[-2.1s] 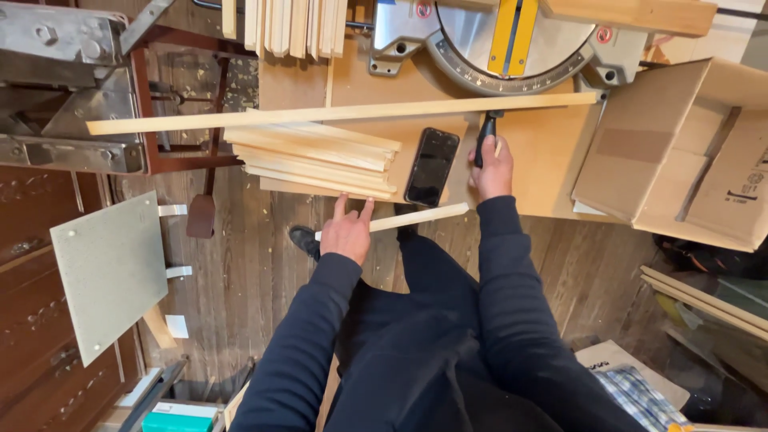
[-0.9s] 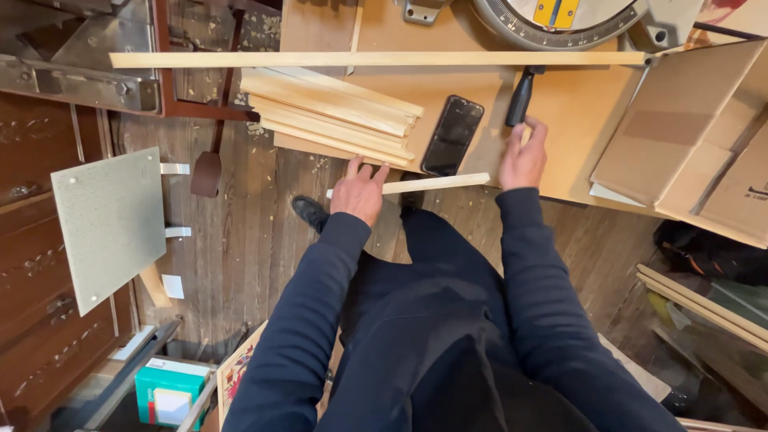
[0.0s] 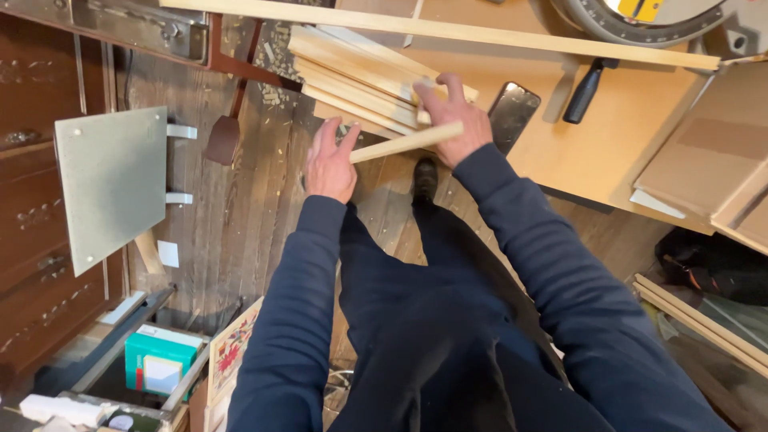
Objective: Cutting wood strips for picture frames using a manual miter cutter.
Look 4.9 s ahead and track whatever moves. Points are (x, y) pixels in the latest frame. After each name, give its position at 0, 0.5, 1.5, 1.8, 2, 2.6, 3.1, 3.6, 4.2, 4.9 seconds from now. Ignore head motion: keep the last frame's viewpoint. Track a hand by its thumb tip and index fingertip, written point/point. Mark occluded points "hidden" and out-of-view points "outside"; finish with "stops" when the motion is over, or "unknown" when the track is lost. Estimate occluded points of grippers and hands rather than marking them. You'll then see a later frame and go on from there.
long wood strip: (444, 30) (444, 30) (444, 30) (444, 30) (444, 30) (444, 30) (444, 30) (423, 20) (389, 60) (347, 56)
short mitered wood strip: (390, 148) (389, 150) (400, 113) (375, 195) (371, 223) (303, 260) (156, 242) (76, 175) (13, 10) outside
pile of cut wood strips: (372, 79) (380, 89) (410, 10) stops
black smartphone: (509, 116) (509, 116) (509, 116) (489, 130) (493, 125) (536, 119) (531, 94) stops
small wooden stick: (424, 116) (431, 121) (445, 128) (459, 153) (463, 148) (476, 155) (259, 121) (258, 8) (225, 10) (219, 10)
left hand: (340, 159)/(357, 129) (341, 144)/(357, 115) (345, 108)/(363, 78) (334, 185)/(348, 161) (335, 222)/(349, 197) (267, 266)/(274, 243) (135, 270)/(132, 248) (38, 198)/(43, 173) outside outside
right hand: (420, 126)/(418, 89) (415, 150)/(397, 126) (445, 129)/(431, 101) (461, 151)/(454, 126) (463, 150)/(459, 122) (468, 156)/(468, 137) (258, 116)/(243, 96) (267, 16)/outside (226, 13)/(213, 5) (212, 16)/(223, 15)

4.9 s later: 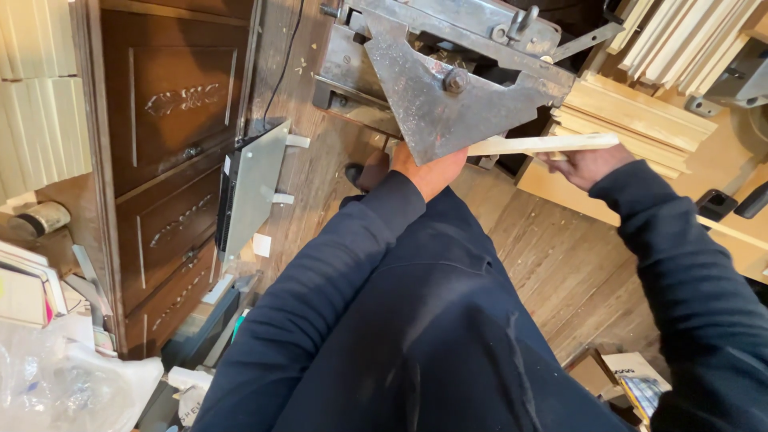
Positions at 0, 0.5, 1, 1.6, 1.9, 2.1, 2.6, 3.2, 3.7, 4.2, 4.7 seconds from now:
long wood strip: (630, 194) (644, 174) (628, 175) (638, 175) (635, 176) (626, 179) (590, 197) (445, 205) (434, 222) (448, 242) (470, 137)
short mitered wood strip: (516, 145) (527, 123) (516, 120) (518, 124) (512, 132) (513, 134) (369, 215) (211, 59) (183, 52) (262, 122) outside
small wooden stick: (553, 156) hidden hidden hidden hidden hidden (511, 183) (351, 195) (334, 196) (333, 195) (418, 137)
left hand: (462, 135)/(466, 128) (467, 133)/(465, 117) (464, 127)/(464, 116) (463, 133)/(460, 127) (459, 137)/(456, 127) (460, 138)/(457, 128) (345, 212)/(351, 200) (244, 160)/(240, 130) (223, 149)/(203, 139) (235, 155)/(227, 140) (199, 39)/(192, 23)
right hand: (550, 163)/(548, 156) (516, 128)/(512, 129) (513, 127)/(514, 137) (518, 132)/(517, 136) (514, 134)/(514, 141) (513, 133)/(513, 140) (500, 186)/(508, 177) (338, 191)/(351, 184) (321, 193)/(335, 185) (323, 198)/(331, 185) (424, 139)/(414, 121)

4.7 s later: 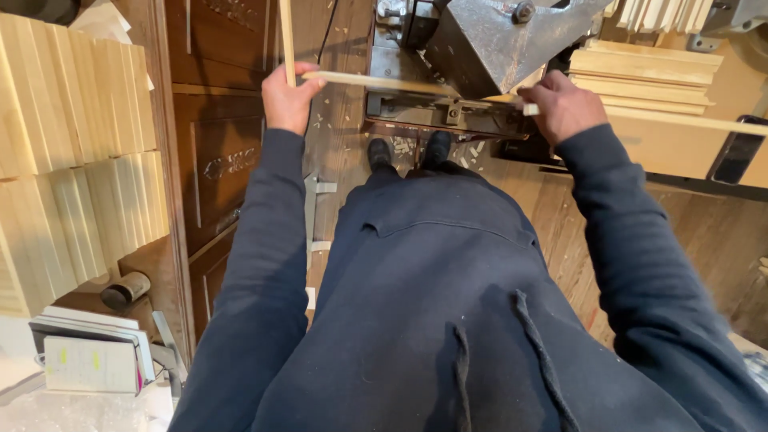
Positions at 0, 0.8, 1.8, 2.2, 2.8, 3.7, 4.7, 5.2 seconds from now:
long wood strip: (564, 107) (547, 83) (533, 70) (523, 72) (500, 74) (469, 73) (473, 72) (475, 75)
short mitered wood strip: (287, 30) (321, 38) (392, 59) (385, 58) (375, 59) (364, 62) stops
small wooden stick: (529, 109) (514, 91) (517, 79) (482, 121) (431, 81) stops
left hand: (321, 81)/(314, 69) (277, 79)/(282, 71) (362, 59)/(380, 52) (354, 56)/(367, 51) (285, 59)/(268, 32) (300, 66)/(292, 54) (304, 66)/(298, 54) (305, 65)/(298, 53)
right hand: (536, 109)/(523, 95) (521, 98)/(511, 81) (520, 82)/(513, 72) (497, 114)/(483, 90) (441, 77)/(428, 59) (433, 76)/(420, 62) (432, 81)/(414, 61) (435, 88)/(420, 54)

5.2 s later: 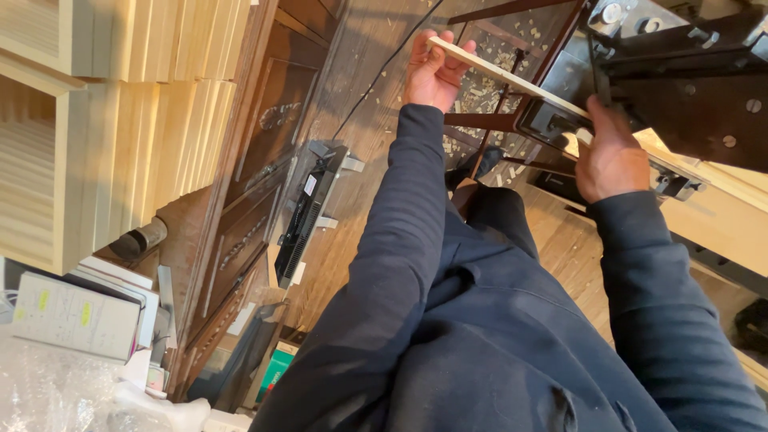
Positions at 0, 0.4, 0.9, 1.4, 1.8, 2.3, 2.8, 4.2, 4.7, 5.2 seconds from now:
long wood strip: (642, 150) (643, 146) (662, 135) (654, 130) (658, 127) (656, 126) (659, 123) (676, 124) (680, 128) (673, 128)
short mitered wood strip: (516, 82) (520, 79) (530, 63) (533, 73) (534, 70) (532, 64) (538, 67) (550, 67) stops
small wooden stick: (583, 136) (586, 135) (573, 124) (560, 127) (568, 124) (578, 127) (568, 131) stops
left hand: (433, 51)/(430, 34) (432, 48)/(431, 30) (529, 174)/(536, 169) (552, 166)/(563, 158) (530, 192)/(528, 184) (593, 65)/(595, 57) (574, 73)/(570, 67) (590, 88)/(578, 84) (584, 92)/(576, 85) (582, 91)/(576, 86)
right hand: (586, 143)/(590, 102) (585, 143)/(597, 109) (569, 132)/(594, 96) (561, 134)/(591, 95) (565, 128)/(595, 94) (577, 132)/(599, 99) (586, 130)/(600, 95) (587, 124)/(594, 102) stops

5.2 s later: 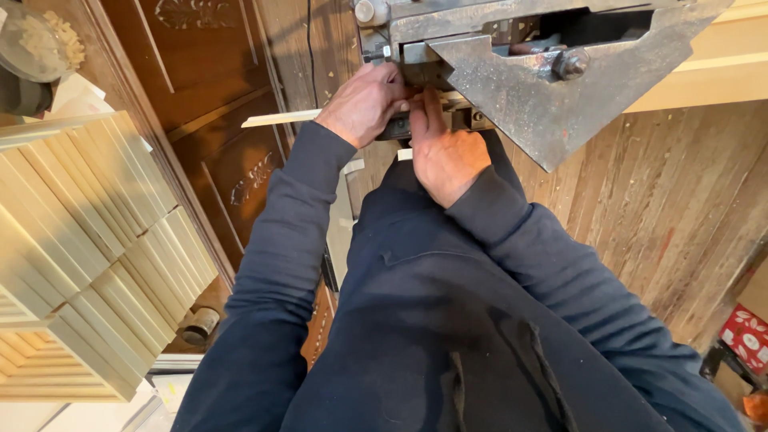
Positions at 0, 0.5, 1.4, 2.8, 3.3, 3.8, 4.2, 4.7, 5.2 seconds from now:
long wood strip: (516, 91) (505, 91) (456, 131) (479, 113) (501, 113) (505, 101) (514, 93) (513, 100) (509, 105)
short mitered wood strip: (354, 110) (344, 106) (335, 116) (347, 107) (347, 108) (342, 120) (345, 114) (347, 121) (344, 122)
small wooden stick: (406, 154) (414, 140) (426, 135) (419, 134) (420, 143) (410, 154) (570, 155) (602, 116) (600, 110)
left hand: (405, 106)/(401, 101) (407, 101)/(403, 96) (253, 134)/(242, 116) (267, 119)/(260, 110) (290, 118)/(296, 109) (398, 108)/(405, 95) (394, 106)/(403, 95) (393, 113)/(402, 103) (394, 116)/(400, 106)
right hand: (424, 139)/(422, 106) (426, 147)/(425, 106) (425, 142)/(426, 101) (420, 141)/(421, 100) (430, 150)/(422, 104) (418, 156)/(416, 113) (557, 142)/(546, 138) (611, 85)/(590, 89) (597, 83)/(584, 86)

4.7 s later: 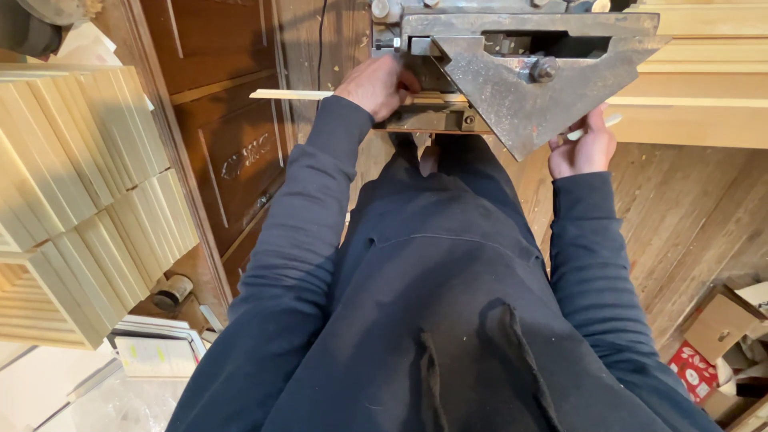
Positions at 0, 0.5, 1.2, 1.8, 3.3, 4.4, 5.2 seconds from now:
left hand: (404, 95)/(414, 87) (405, 98)/(412, 90) (412, 94)/(422, 90) (418, 99)/(424, 93) stops
right hand: (605, 101)/(586, 103) (593, 98)/(581, 99) (587, 95)/(579, 92) (598, 91)/(579, 100) (529, 104)/(533, 85) (525, 110)/(526, 91) (517, 117)/(524, 97)

